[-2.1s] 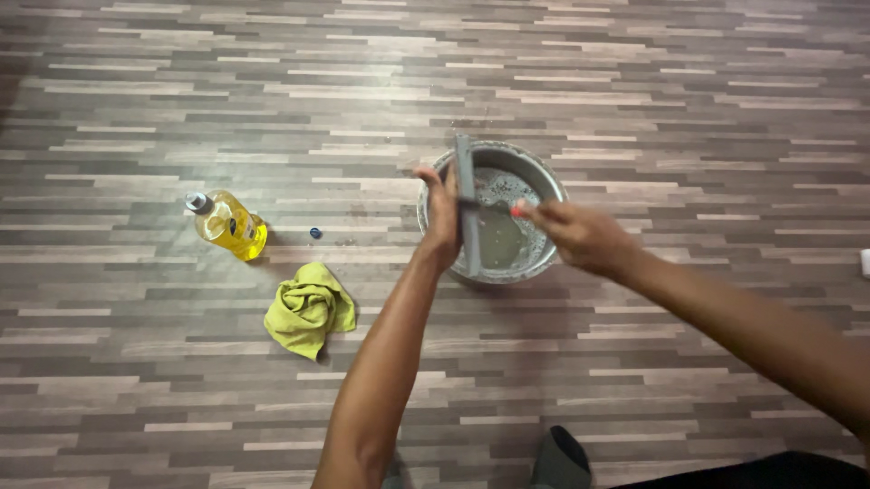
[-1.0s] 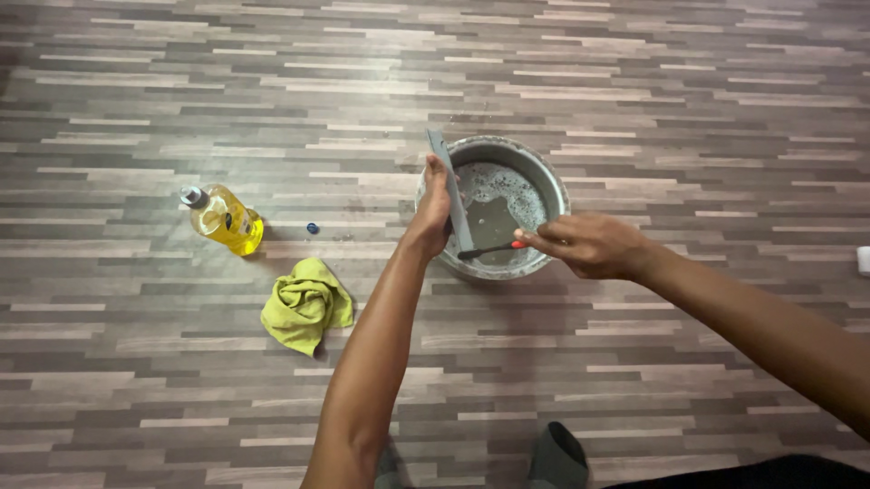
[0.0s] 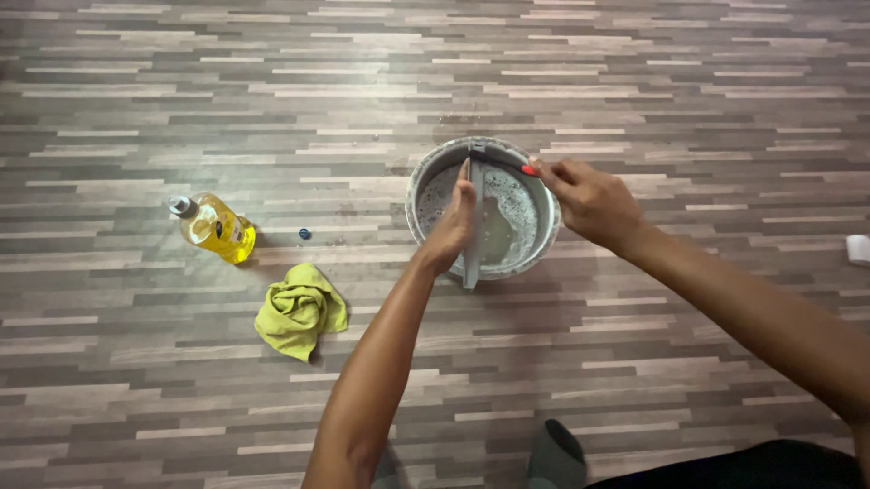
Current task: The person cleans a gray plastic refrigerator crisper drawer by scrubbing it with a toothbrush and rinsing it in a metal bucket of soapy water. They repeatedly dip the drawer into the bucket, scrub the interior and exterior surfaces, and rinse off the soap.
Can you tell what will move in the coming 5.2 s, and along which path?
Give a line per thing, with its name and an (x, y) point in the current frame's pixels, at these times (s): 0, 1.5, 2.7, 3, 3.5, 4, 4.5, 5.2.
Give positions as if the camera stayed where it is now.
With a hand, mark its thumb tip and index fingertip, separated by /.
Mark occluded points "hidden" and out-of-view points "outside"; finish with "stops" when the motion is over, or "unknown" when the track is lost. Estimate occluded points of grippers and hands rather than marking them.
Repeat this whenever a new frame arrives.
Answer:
gray ribbed plastic part: (474, 216) (471, 195) (473, 179) (474, 179) (473, 179) (469, 174) (474, 193) (468, 194)
red and black toothbrush: (529, 170) (540, 168) (545, 168) (542, 172) (545, 173) (553, 164) (534, 165) (552, 155)
left hand: (460, 188)/(465, 163) (500, 197)/(460, 142) (503, 202)/(466, 144) (502, 201)/(464, 146) (503, 203)/(466, 142) (489, 189)/(456, 140) (475, 182)/(466, 158) (460, 171)/(455, 156)
right hand: (552, 190)/(523, 166) (555, 187)/(539, 165) (556, 185)/(550, 167) (558, 191)/(543, 168) (559, 189)/(548, 174) (564, 181)/(556, 159) (548, 185)/(538, 156) (564, 177)/(552, 153)

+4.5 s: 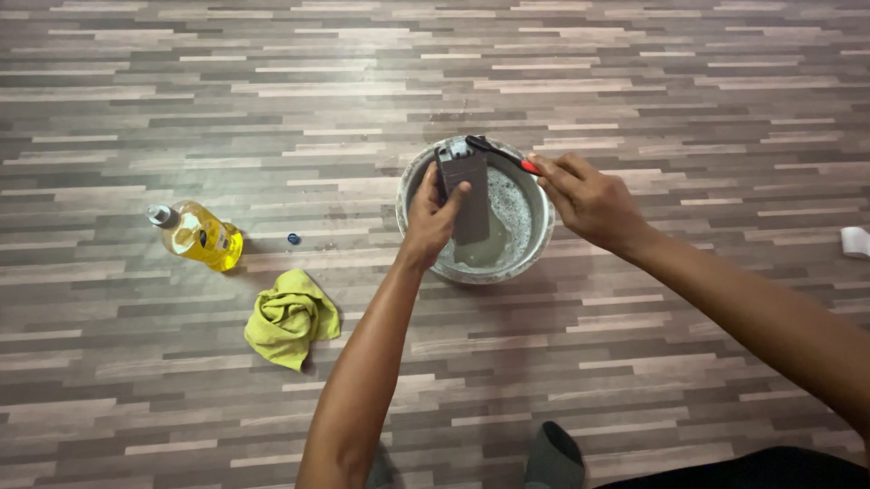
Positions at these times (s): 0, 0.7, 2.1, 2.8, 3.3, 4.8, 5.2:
gray ribbed plastic part: (466, 194) (461, 195) (452, 187) (469, 181) (455, 200) (473, 156) (467, 153)
red and black toothbrush: (527, 166) (545, 155) (516, 198) (532, 163) (530, 161) (515, 186) (505, 195)
left hand: (468, 183)/(458, 158) (452, 172)/(446, 156) (405, 162)/(403, 150) (439, 187)/(429, 173) (438, 215)/(419, 201) (469, 194)/(452, 173) (465, 186)/(447, 163)
right hand: (541, 186)/(531, 157) (557, 177)/(545, 153) (542, 214)/(517, 189) (527, 173)/(528, 174) (525, 177)/(526, 184) (527, 203)/(516, 183) (521, 209)/(504, 194)

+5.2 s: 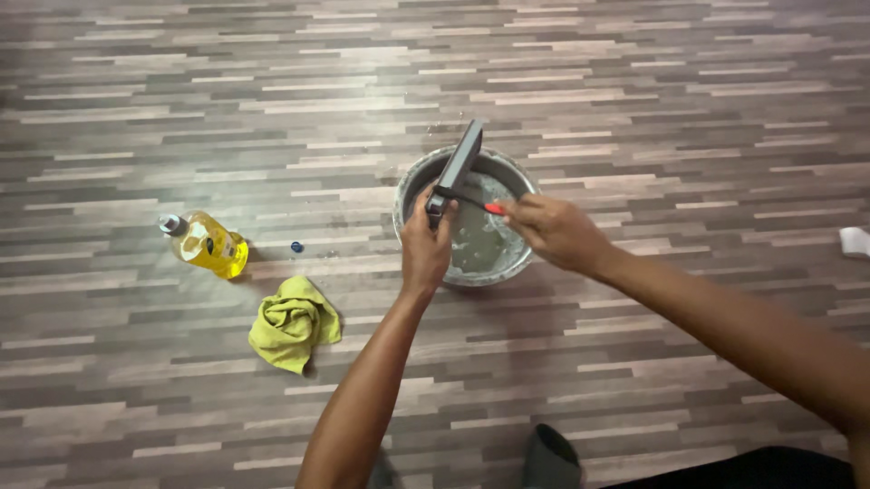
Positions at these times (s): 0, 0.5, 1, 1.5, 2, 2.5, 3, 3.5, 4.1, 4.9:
red and black toothbrush: (493, 208) (502, 207) (513, 198) (494, 215) (506, 199) (525, 168) (538, 153) (504, 193) (503, 198) (524, 167)
left hand: (454, 201)/(437, 179) (460, 205)/(442, 182) (465, 212)/(446, 188) (460, 205)/(440, 173) (459, 210)/(440, 183) (454, 214)/(437, 186) (455, 220)/(440, 192) (452, 212)/(434, 186) stops
right hand: (509, 221)/(492, 207) (519, 221)/(502, 205) (522, 213)/(508, 201) (514, 228)/(497, 211) (522, 210)/(510, 202) (536, 182)/(524, 170) (547, 167)/(541, 157) (516, 208)/(502, 191) (520, 209)/(507, 203) (531, 183)/(523, 175)

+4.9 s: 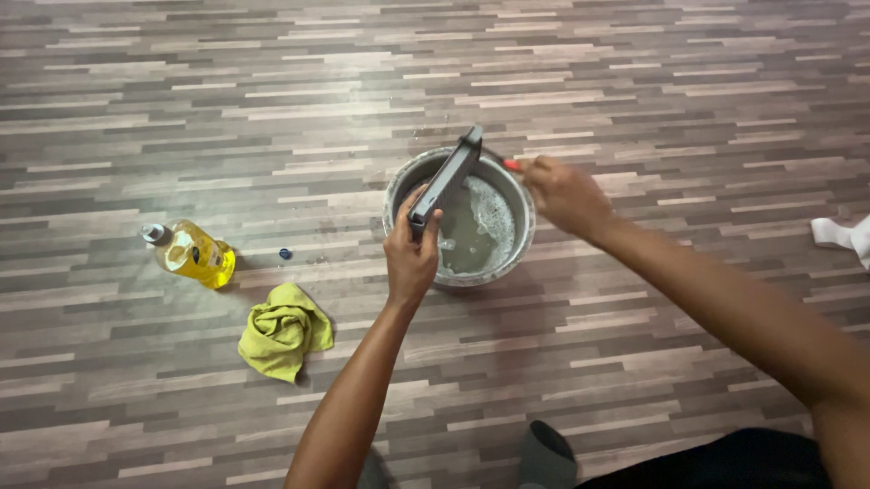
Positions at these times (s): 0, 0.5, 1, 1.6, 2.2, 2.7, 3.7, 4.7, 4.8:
gray ribbed plastic part: (447, 178) (454, 191) (467, 210) (424, 201) (424, 199) (429, 211) (431, 212) (448, 229) (443, 231)
red and black toothbrush: (511, 164) (524, 168) (504, 157) (501, 211) (500, 214) (490, 235) (520, 185) (481, 172) (486, 181)
left hand: (439, 212)/(424, 189) (417, 213)/(407, 202) (456, 246)/(438, 213) (435, 239)/(413, 204) (432, 205)/(410, 189) (427, 212)/(420, 186) (425, 202)/(418, 189) (440, 217)/(424, 197) (436, 216)/(418, 196)
right hand: (519, 180)/(511, 172) (527, 180)/(520, 169) (512, 169)/(499, 163) (524, 229)/(511, 219) (525, 223)/(516, 220) (519, 237)/(497, 230) (526, 203)/(517, 182) (507, 188)/(478, 167) (513, 194)/(486, 172)

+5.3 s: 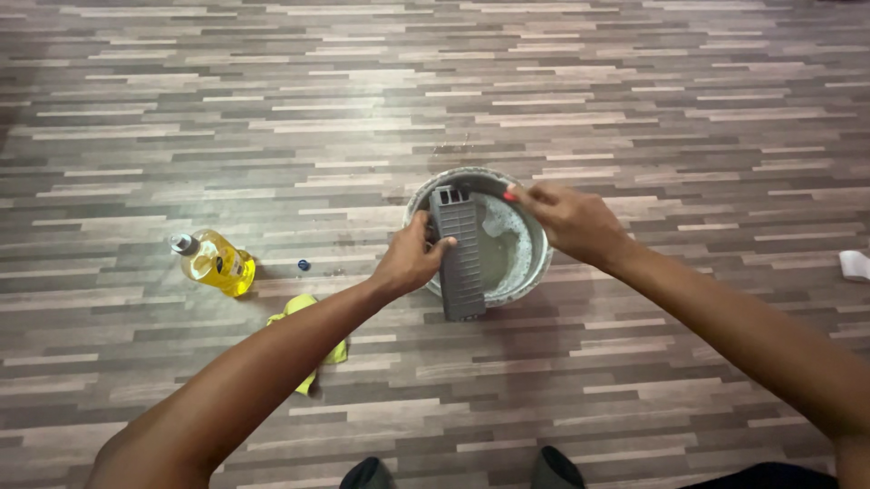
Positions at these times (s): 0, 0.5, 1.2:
red and black toothbrush: (510, 196) (503, 201) (488, 220)
right hand: (528, 212)/(504, 193) (526, 213)/(504, 197) (509, 239)/(499, 225)

